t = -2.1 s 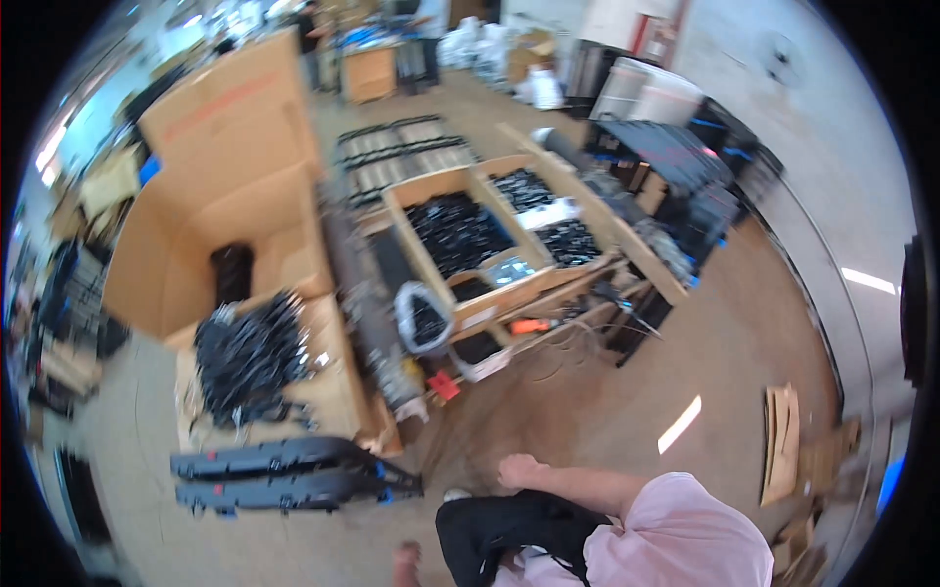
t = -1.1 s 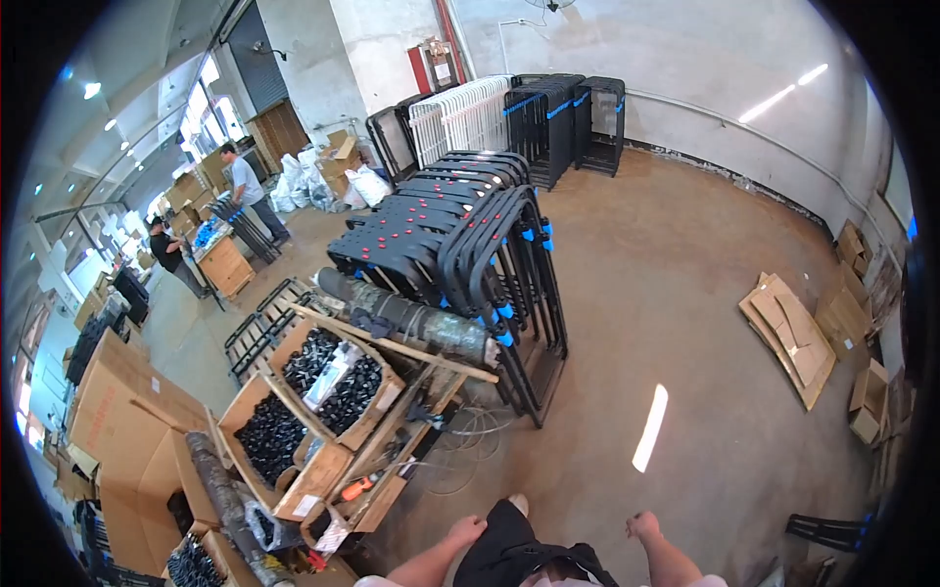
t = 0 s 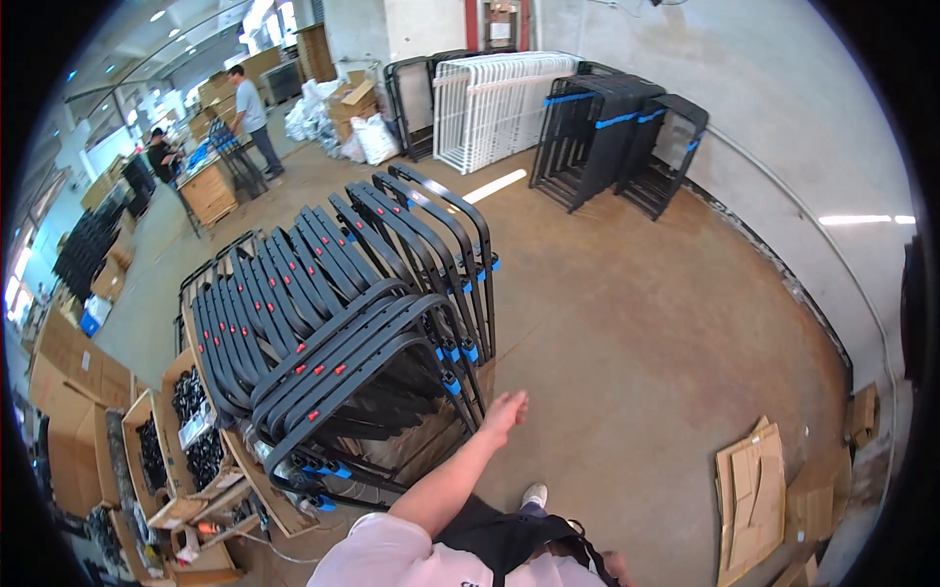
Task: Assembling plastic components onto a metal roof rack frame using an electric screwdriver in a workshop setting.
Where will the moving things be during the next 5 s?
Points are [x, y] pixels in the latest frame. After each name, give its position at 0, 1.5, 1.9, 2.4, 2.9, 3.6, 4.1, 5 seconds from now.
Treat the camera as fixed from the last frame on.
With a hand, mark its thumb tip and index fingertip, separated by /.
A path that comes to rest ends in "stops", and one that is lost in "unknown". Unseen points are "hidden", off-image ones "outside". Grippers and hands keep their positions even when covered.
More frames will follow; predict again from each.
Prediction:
bunch of black metal frames: [438, 242] [427, 226] [422, 231] [443, 236] [500, 265] [454, 389] [395, 413] [384, 415]
black metal frame with blue clips: [463, 242] [449, 215] [444, 224] [469, 221] [543, 255] [507, 423] [439, 450] [425, 468]
left hand: [522, 392]/[525, 398] [486, 324]/[489, 318] [476, 316]/[478, 315] [485, 313]/[485, 307] [520, 370]/[518, 354] [429, 495]/[438, 491] [365, 495]/[380, 498] [328, 514]/[353, 516]
right hand: [606, 551]/[599, 556] [384, 220]/[391, 231] [387, 222]/[392, 234] [413, 208]/[416, 221] [478, 198]/[478, 214] [521, 312]/[520, 330] [502, 358]/[501, 373] [494, 392]/[491, 401]

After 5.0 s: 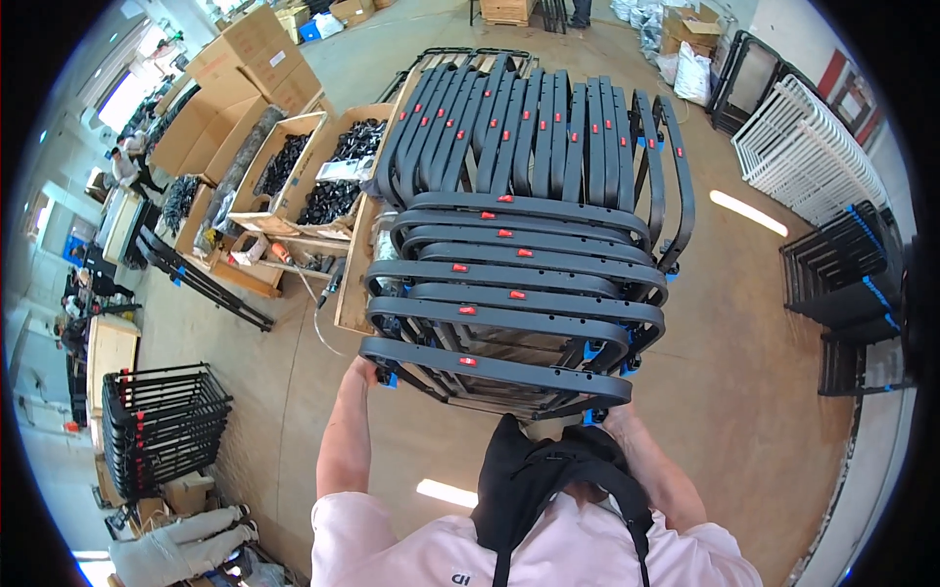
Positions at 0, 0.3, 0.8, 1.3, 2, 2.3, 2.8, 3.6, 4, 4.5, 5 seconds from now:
black metal frame with blue clips: [492, 374] [504, 372] [507, 344] [498, 337] [511, 358] [526, 438] [475, 456] [333, 264] [275, 178] [295, 203] [312, 201]
left hand: [380, 329]/[398, 347] [382, 327]/[408, 341] [382, 326]/[404, 337] [395, 387]/[395, 383] [418, 350]/[421, 322] [441, 432]/[446, 411] [327, 422]/[343, 406] [239, 249]/[237, 255] [206, 221]/[207, 229] stops
right hand: [604, 379]/[595, 382] [624, 374]/[614, 378] [624, 361]/[613, 362] [620, 403]/[613, 403] [542, 416]/[538, 417] [478, 425]/[461, 422] [429, 412]/[421, 407] [375, 501]/[371, 491] [273, 241]/[294, 237] [324, 256]/[332, 258] [307, 269]/[319, 265]

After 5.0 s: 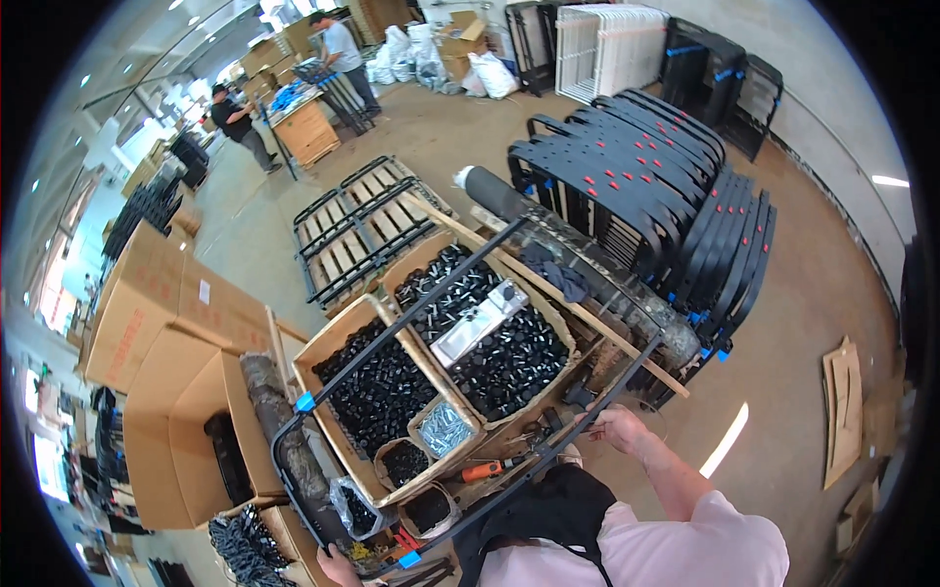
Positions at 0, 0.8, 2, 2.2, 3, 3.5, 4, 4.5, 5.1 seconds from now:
off-white cloth rag: hidden hidden hidden hidden [576, 540] [679, 408] [619, 290] [588, 270] [533, 206]
left hand: [329, 545]/[317, 548] [371, 573]/[357, 572] outside [686, 581]/[690, 576] [574, 555]/[565, 548] [603, 484]/[588, 472] [574, 445]/[552, 455] [576, 449]/[555, 462] [582, 448]/[560, 459]
right hand: [597, 420]/[590, 410] [593, 457]/[603, 457] [485, 421]/[484, 412] [473, 407]/[472, 396] [577, 532]/[563, 518] [697, 381]/[686, 374] [615, 291]/[613, 278] [584, 262]/[592, 258] [526, 209]/[530, 201]

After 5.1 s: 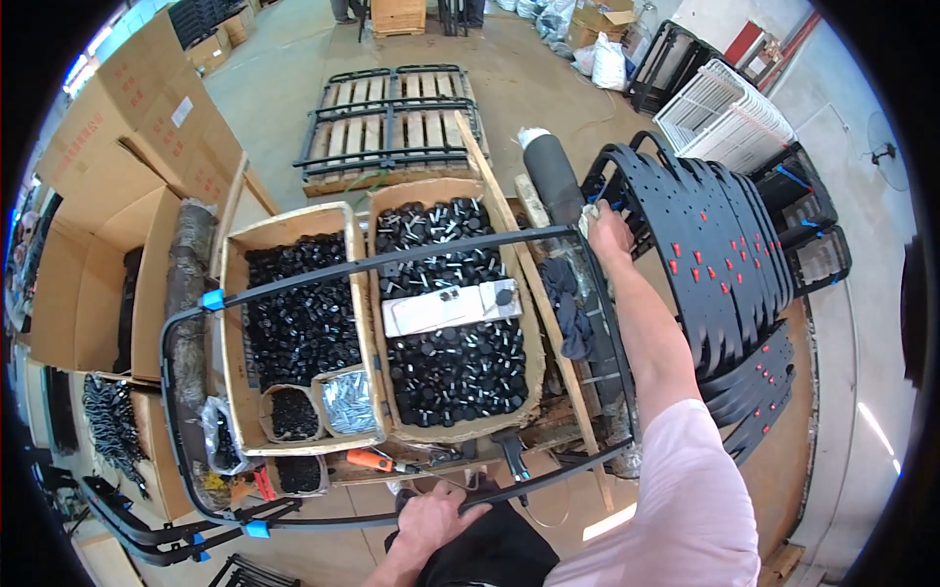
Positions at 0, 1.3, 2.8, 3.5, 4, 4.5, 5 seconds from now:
black metal frame with blue clips: [397, 382] [414, 379] [373, 377] [366, 396] [325, 411] [321, 434] [367, 398]
off-white cloth rag: [592, 220] [635, 458] [538, 229] [557, 238] [280, 270] [312, 494] [457, 488]
left hand: [487, 511]/[459, 502] [483, 502]/[453, 493] [404, 508]/[390, 501] [411, 506]/[397, 514] [410, 511]/[396, 503] [290, 534]/[275, 526] [286, 501]/[287, 502]
right hand: [582, 219]/[591, 213] [638, 447]/[653, 440] [570, 222]/[579, 205] [566, 236]/[561, 224] [321, 258]/[310, 234] [329, 495]/[321, 474] [503, 498]/[475, 488]

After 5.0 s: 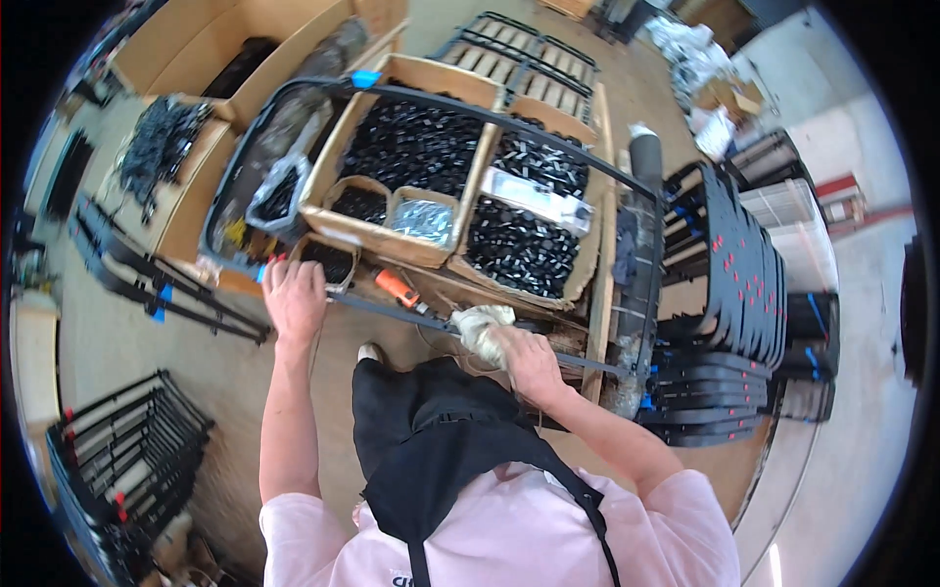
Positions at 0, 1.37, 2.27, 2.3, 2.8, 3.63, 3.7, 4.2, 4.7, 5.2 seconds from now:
black metal frame with blue clips: [441, 220] [500, 227] stops
off-white cloth rag: [482, 330] [497, 280] [510, 260] stops
black power screwdriver with hose: [519, 350] [519, 350] [522, 337] [524, 339] [509, 328] [531, 453] [538, 457] [674, 434] [672, 394] [669, 395]
left hand: [314, 268]/[311, 272] [422, 352]/[416, 317] [361, 336]/[367, 330] [360, 343]/[366, 338] [400, 340]/[407, 335] [577, 421]/[580, 422] [583, 429]/[584, 429] [688, 438]/[686, 430] [696, 384]/[689, 390] [691, 388]/[682, 392]
right hand: [514, 362]/[497, 337] [507, 282]/[510, 256] [509, 361]/[522, 360] [509, 352]/[527, 349] [509, 339]/[518, 339] [520, 461]/[521, 464] [527, 467]/[526, 471] [661, 439]/[655, 445] [662, 396]/[659, 405] [656, 397]/[656, 407]

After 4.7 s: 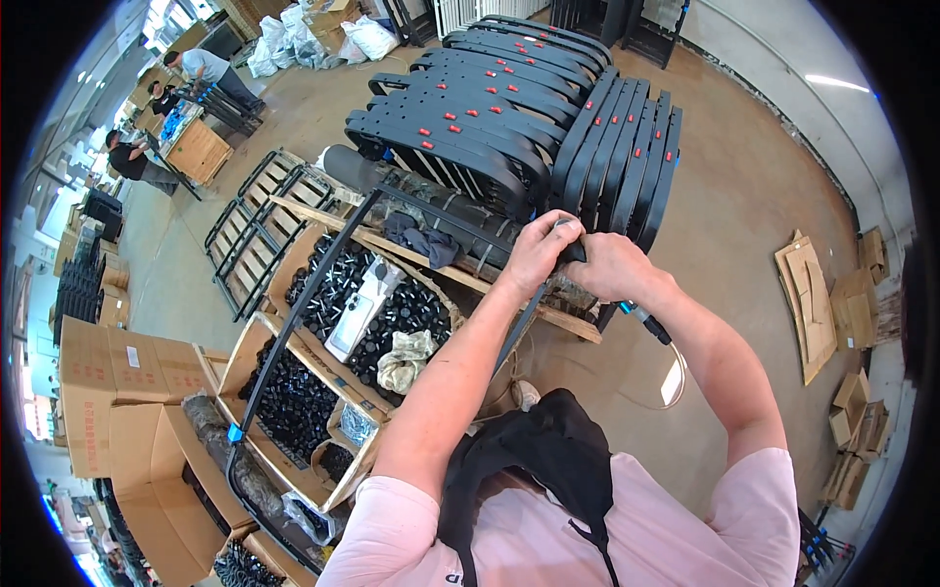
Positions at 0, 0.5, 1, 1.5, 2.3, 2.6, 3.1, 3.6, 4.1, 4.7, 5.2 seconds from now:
black power screwdriver with hose: [580, 255] [581, 258] [588, 263] [589, 250] [361, 152] [362, 151] [374, 155] [370, 150] [298, 232] [254, 309] [260, 307]
left hand: [576, 225]/[583, 232] [580, 233]/[585, 238] [587, 233]/[590, 236] [584, 214]/[588, 220] [348, 134]/[358, 137] [349, 135]/[360, 137] [355, 142]/[365, 143] [347, 131]/[361, 136] [276, 219]/[290, 219] [231, 295]/[244, 293] [239, 296]/[252, 292]
right hand: [576, 273]/[591, 268] [574, 279]/[593, 269] [580, 284]/[588, 288] [568, 268]/[573, 269] [361, 165]/[376, 168] [363, 164]/[383, 167] [377, 176]/[383, 176] [374, 169]/[374, 168] [296, 259]/[315, 246] [254, 325]/[272, 317] [264, 325]/[280, 318]

